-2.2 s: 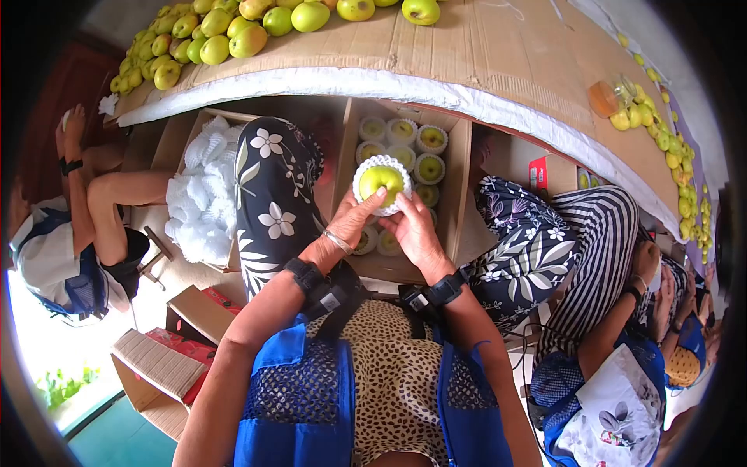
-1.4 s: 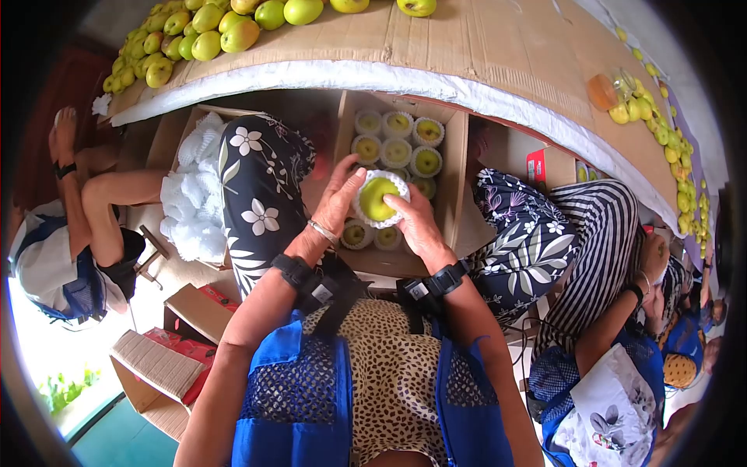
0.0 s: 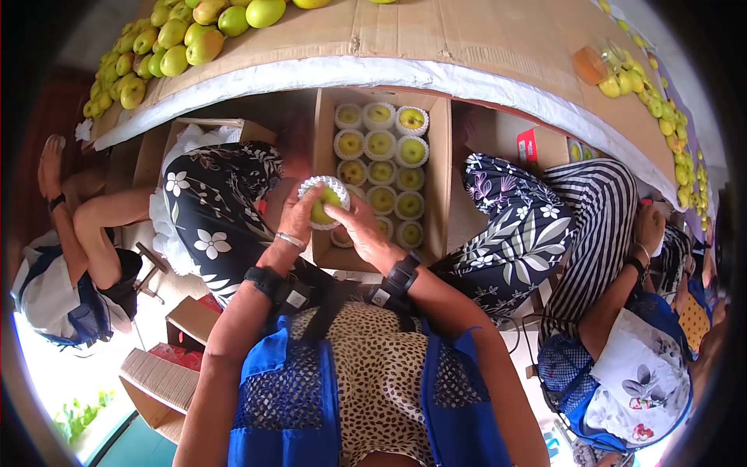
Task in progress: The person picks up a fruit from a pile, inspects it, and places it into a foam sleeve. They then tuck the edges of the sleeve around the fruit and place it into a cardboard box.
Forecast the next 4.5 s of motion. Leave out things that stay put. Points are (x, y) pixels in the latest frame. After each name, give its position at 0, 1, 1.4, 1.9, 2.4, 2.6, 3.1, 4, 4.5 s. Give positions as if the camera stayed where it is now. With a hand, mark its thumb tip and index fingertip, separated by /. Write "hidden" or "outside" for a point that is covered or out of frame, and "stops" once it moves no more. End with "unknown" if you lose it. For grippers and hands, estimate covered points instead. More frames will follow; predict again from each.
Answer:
green apple wrapped in white foam net: (323, 202) (373, 180) (331, 167) (335, 165) (335, 156) (333, 155) (337, 164) stops
left hand: (316, 186)/(318, 182) (279, 177)/(278, 166) (279, 177)/(280, 167) (281, 173)/(283, 163) (292, 174)/(293, 163) (293, 174)/(295, 164) (296, 175)/(297, 165) (304, 179)/(306, 170) (302, 183)/(304, 172)
right hand: (327, 204)/(328, 199) (389, 178)/(391, 186) (350, 166)/(350, 175) (356, 187)/(353, 173) (347, 176)/(351, 168) (346, 167)/(349, 167) (349, 173)/(355, 173) (371, 165)/(375, 160) (366, 168)/(370, 163)

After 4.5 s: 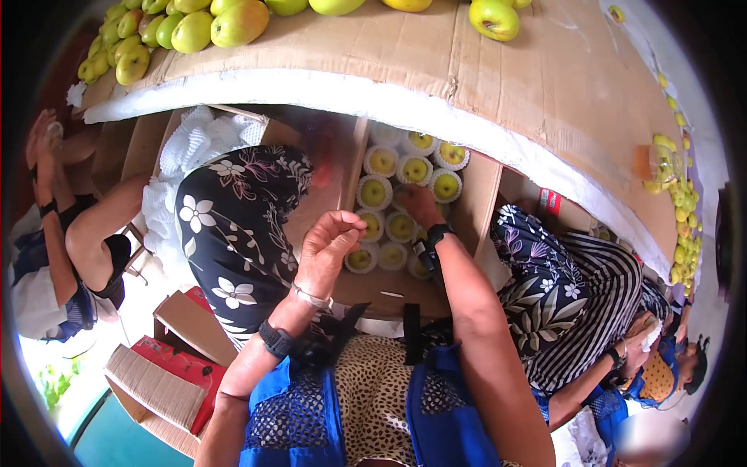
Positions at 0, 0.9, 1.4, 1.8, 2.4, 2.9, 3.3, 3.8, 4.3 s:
white foam net sleeve: hidden hidden hidden hidden (200, 256) (208, 262) (426, 280) (430, 270) (429, 254)
left hand: (352, 233)/(356, 220) (222, 248)/(221, 237) (204, 245)/(200, 232) (224, 242)/(217, 233) (193, 246)/(198, 243) (183, 255)/(184, 245) (419, 272)/(413, 264) (422, 253)/(420, 249) (412, 244)/(410, 239)
right hand: (398, 195)/(402, 188) (360, 327)/(364, 316) (354, 325)/(346, 314) (352, 346)/(354, 339) (353, 351)/(358, 341) (350, 317)/(351, 300) (439, 242)/(413, 241) (421, 235)/(401, 236) (398, 232)/(401, 228)

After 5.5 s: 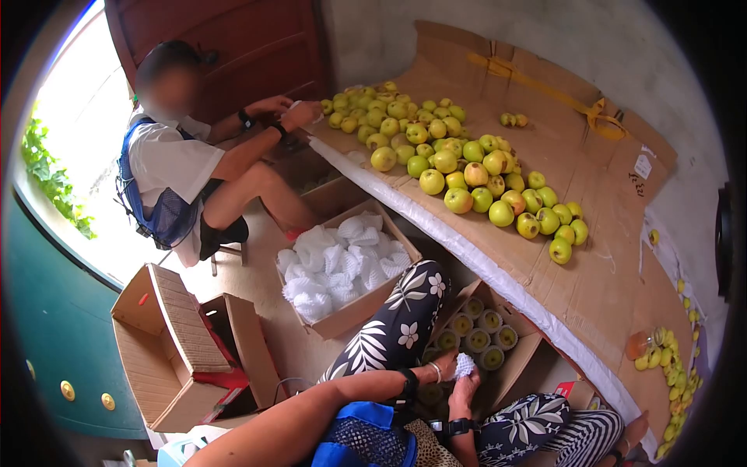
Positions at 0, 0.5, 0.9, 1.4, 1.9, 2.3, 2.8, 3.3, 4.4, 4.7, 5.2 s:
white foam net sleeve: (465, 365) (463, 365) (465, 364) (467, 358) (476, 357) (479, 357) (466, 355) (467, 354) (465, 351) (468, 357) (485, 354)
left hand: (458, 362)/(461, 355) (456, 365)/(459, 357) (457, 354)/(457, 351) (455, 339)/(454, 338) (466, 340)/(464, 338) (476, 369)/(474, 359) (456, 340)/(460, 341) (461, 338)/(462, 334) (462, 360)/(464, 350) (464, 374)/(468, 367) (457, 356)/(460, 339)
right hand: (463, 362)/(463, 358) (461, 364)/(462, 361) (465, 363)/(463, 362) (478, 366)/(480, 363) (488, 363)/(490, 361) (482, 360)/(484, 357) (481, 365)/(487, 361) (490, 360)/(488, 356) (469, 357)/(470, 355) (478, 361)/(471, 361) (500, 364)/(494, 362)

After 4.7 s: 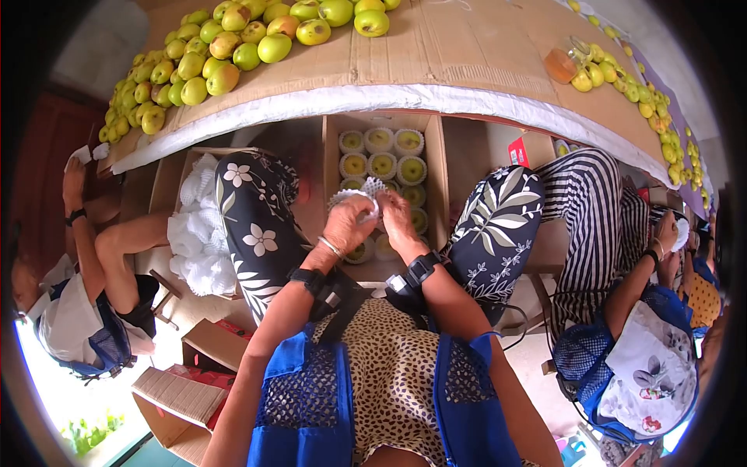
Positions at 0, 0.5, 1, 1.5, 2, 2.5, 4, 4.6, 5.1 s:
white foam net sleeve: (363, 198) (379, 181) (354, 195) (369, 216) (353, 201) (379, 216) (355, 192) (367, 190) (334, 178)
left hand: (372, 219)/(370, 209) (355, 206)/(341, 188) (367, 209)/(359, 190) (385, 231)/(384, 218) (375, 214)/(374, 204) (393, 250)/(390, 248) (383, 222)/(380, 219) (372, 205)/(369, 191) (340, 188)/(337, 182)
right hand: (379, 193)/(373, 199) (404, 177)/(398, 181) (380, 181)/(399, 158) (374, 187)/(373, 193) (389, 174)/(383, 173) (377, 190)/(379, 187) (367, 194)/(369, 182) (372, 192)/(380, 185) (313, 51)/(338, 29)

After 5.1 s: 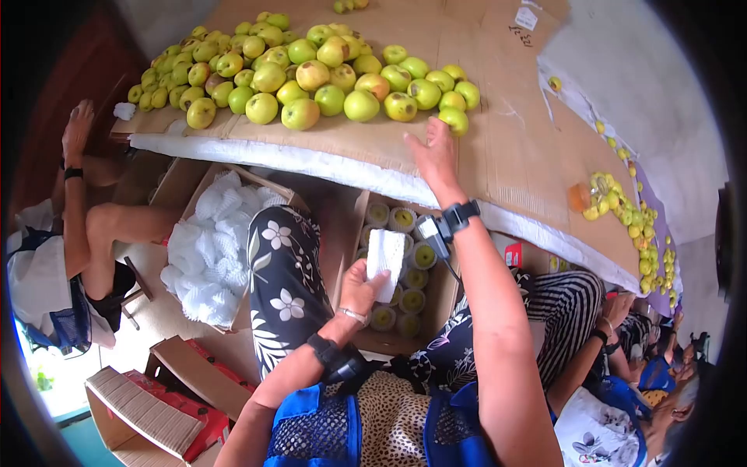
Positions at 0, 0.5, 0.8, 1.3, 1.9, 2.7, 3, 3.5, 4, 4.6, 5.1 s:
white foam net sleeve: (384, 262) (374, 254) (379, 259) (403, 273) (398, 268) (418, 276) (400, 280) (410, 279) (409, 283) (412, 293) (410, 299)
yellow-green apple with brown blemishes: (400, 106) (401, 109) (464, 179) (487, 259) (448, 280) (432, 282) (419, 286) (423, 286) (418, 285) (410, 290) (408, 299)
left hand: (388, 273)/(385, 266) (375, 263)/(373, 256) (383, 269)/(381, 260) (404, 283)/(401, 273) (384, 276)/(382, 270) (413, 294)/(413, 274) (401, 286)/(401, 277) (405, 291)/(404, 286) (415, 294)/(403, 282) (416, 301)/(410, 262) (406, 301)/(407, 282)
right hand: (405, 135)/(431, 121) (390, 110)/(414, 105) (491, 184)/(459, 178) (512, 270)/(480, 257) (468, 288)/(445, 273) (436, 291)/(438, 270) (419, 302)/(430, 270) (411, 297)/(436, 277) (415, 295)/(438, 272) (431, 287)/(430, 283) (426, 288)/(424, 284)

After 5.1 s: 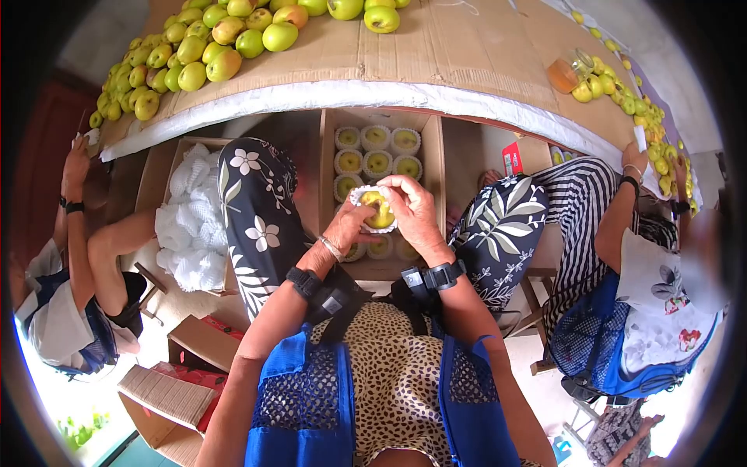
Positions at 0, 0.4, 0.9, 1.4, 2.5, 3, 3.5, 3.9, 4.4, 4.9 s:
white foam net sleeve: (375, 208) (378, 205) (358, 181) (373, 176) (368, 182) (365, 202) (360, 205) (357, 203) (365, 212) (357, 209)
yellow-green apple with brown blemishes: (376, 209) (378, 207) (358, 187) (375, 182) (373, 190) (368, 204) (362, 201) (358, 206) (365, 213) (357, 210)
left hand: (372, 211)/(374, 192) (375, 208)/(376, 187) (361, 195)/(351, 167) (372, 207)/(356, 182) (388, 219)/(388, 203) (340, 171)/(341, 152) (337, 179)/(366, 174) (334, 176)/(362, 173) (340, 186)/(360, 182) (330, 176)/(364, 175)
right hand: (386, 190)/(383, 185) (399, 184)/(396, 176) (373, 210)/(390, 169) (370, 204)/(397, 167) (383, 189)/(367, 179) (361, 211)/(362, 180) (370, 211)/(387, 167) (363, 223)/(363, 194) (379, 221)/(382, 191) (363, 228)/(367, 186)

